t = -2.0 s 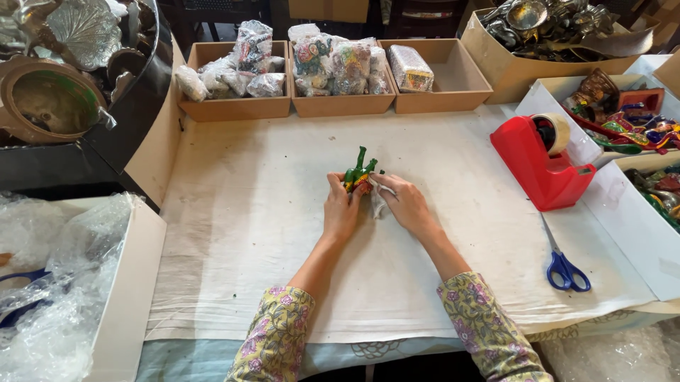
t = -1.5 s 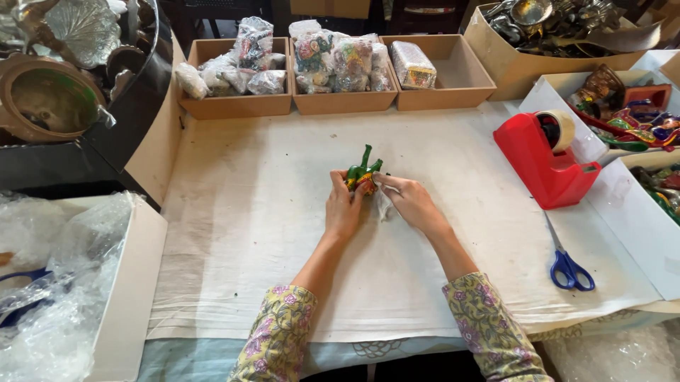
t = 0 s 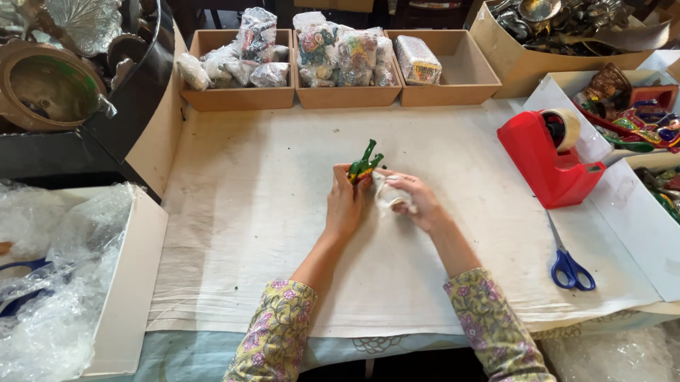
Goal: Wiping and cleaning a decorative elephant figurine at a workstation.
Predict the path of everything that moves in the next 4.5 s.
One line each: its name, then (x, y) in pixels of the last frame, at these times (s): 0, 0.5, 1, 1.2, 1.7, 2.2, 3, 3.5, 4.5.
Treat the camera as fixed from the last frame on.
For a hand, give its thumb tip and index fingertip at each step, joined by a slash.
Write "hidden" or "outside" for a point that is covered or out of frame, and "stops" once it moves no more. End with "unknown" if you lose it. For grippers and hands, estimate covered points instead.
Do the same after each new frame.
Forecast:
green painted elephant figurine: (361, 171) (361, 170) (360, 172) (364, 172) (360, 188) (365, 184) (370, 196) (372, 180) (365, 182)
white wiping cloth: (390, 195) (387, 188) (385, 184) (398, 172) (378, 191) (388, 187) (383, 189) (414, 170) (370, 189)
left hand: (362, 177)/(349, 168) (362, 177)/(350, 167) (361, 177)/(348, 169) (365, 179)/(353, 166) (361, 170)/(362, 168) (381, 188)/(353, 163) (377, 188)/(362, 174) (364, 175)/(350, 166) (379, 198)/(357, 161)
right hand: (389, 182)/(375, 173) (389, 189)/(379, 174) (389, 185)/(377, 158) (399, 166)/(395, 152) (378, 176)/(377, 157) (389, 170)/(383, 168) (388, 173)/(382, 164) (431, 158)/(431, 153) (380, 191)/(365, 180)

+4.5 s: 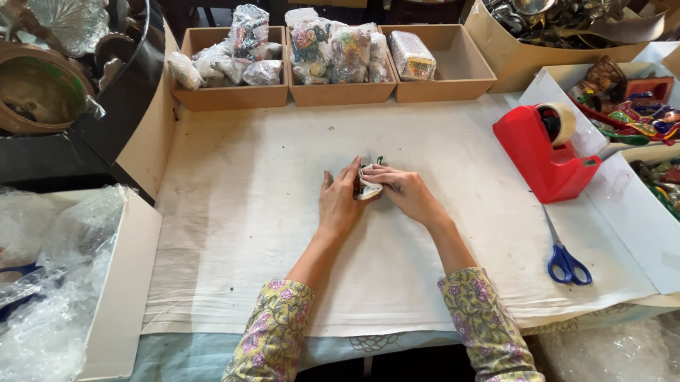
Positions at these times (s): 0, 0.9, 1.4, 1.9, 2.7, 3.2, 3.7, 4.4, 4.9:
green painted elephant figurine: (364, 177) (371, 171) (369, 180) (380, 186) (375, 169) stops
white wiping cloth: (370, 185) (404, 182) (384, 173) (402, 165) (427, 154) (422, 152) (386, 168) (167, 177) (167, 177)
left hand: (379, 193)/(356, 156) (374, 184)/(365, 162) (370, 175)/(362, 168) (371, 177)/(369, 180) (377, 176)/(359, 154) (385, 181)/(371, 144) (375, 182)/(376, 163) (294, 142)/(254, 113) (362, 184)/(362, 147)
right hand: (379, 186)/(364, 175) (418, 171)/(412, 166) (387, 172)/(383, 157) (407, 154)/(393, 163) (437, 146)/(427, 149) (430, 146)/(424, 150) (387, 172)/(393, 145) (387, 163)/(403, 138) (378, 179)/(388, 155)

